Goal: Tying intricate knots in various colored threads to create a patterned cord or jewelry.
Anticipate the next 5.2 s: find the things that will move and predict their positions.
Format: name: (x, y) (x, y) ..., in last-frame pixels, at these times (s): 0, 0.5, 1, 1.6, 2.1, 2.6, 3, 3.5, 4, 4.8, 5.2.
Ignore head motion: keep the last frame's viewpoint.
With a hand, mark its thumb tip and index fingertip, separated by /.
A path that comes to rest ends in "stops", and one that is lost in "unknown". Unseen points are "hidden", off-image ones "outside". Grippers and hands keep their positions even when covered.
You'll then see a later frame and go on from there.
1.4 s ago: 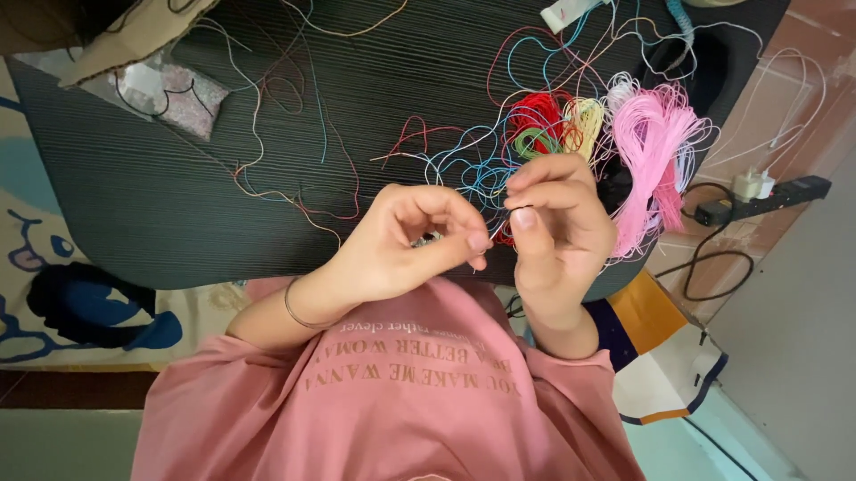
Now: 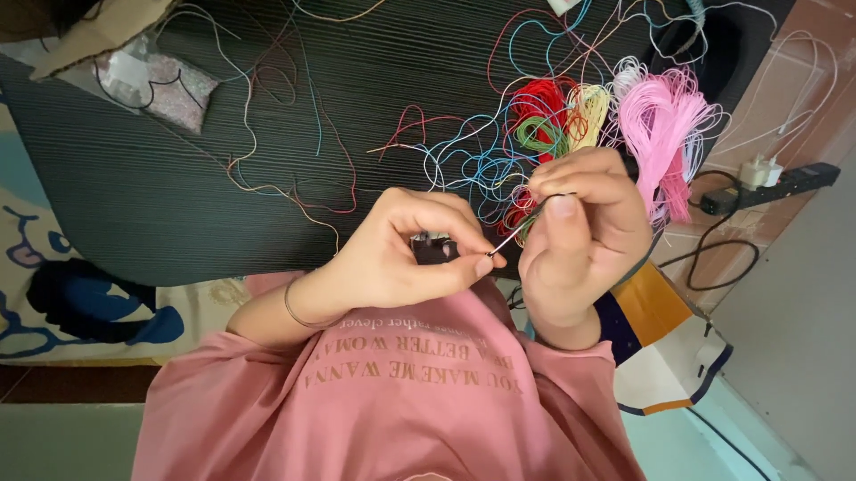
black and pink knotted cord: (495, 250) (492, 236) (496, 237) (496, 231) (488, 238) (486, 226) (490, 248) (488, 252) (503, 251) (498, 247) (505, 248)
left hand: (492, 268)/(494, 268) (486, 244)/(516, 237) (492, 247)/(503, 260) (492, 247)/(498, 251) (496, 252)/(501, 259) (488, 254)/(481, 262) (490, 257)/(493, 269) (486, 249)/(504, 268) (498, 262)/(512, 267) (484, 255)/(511, 247) (507, 254)/(504, 257)
right hand: (557, 186)/(548, 194) (551, 193)/(543, 201) (564, 187)/(549, 187) (510, 208)/(500, 212) (517, 191)/(504, 186) (481, 232)/(480, 231) (511, 221)/(504, 219) (525, 205)/(522, 216) (564, 214)/(563, 214) (574, 217)/(582, 215) (553, 225)/(554, 221)

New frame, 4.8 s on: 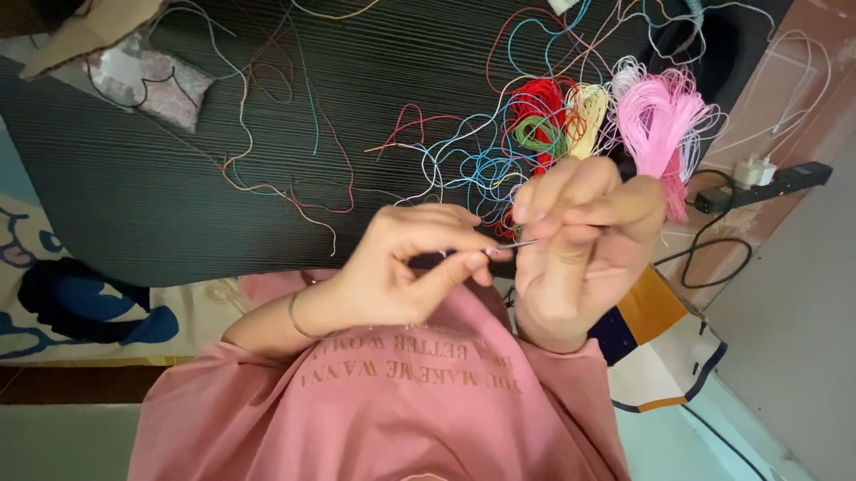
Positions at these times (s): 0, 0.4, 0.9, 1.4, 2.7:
black and pink knotted cord: (492, 250) (500, 251) (437, 203) (453, 219) (444, 184)
left hand: (479, 258)/(505, 250) (501, 257)/(498, 259) (434, 188)/(442, 191) (371, 193)/(383, 194) (261, 160)/(270, 162)
right hand: (568, 221)/(576, 218) (548, 229)/(549, 224) (485, 219)/(467, 143) (521, 246)/(510, 231) (610, 184)/(595, 196)

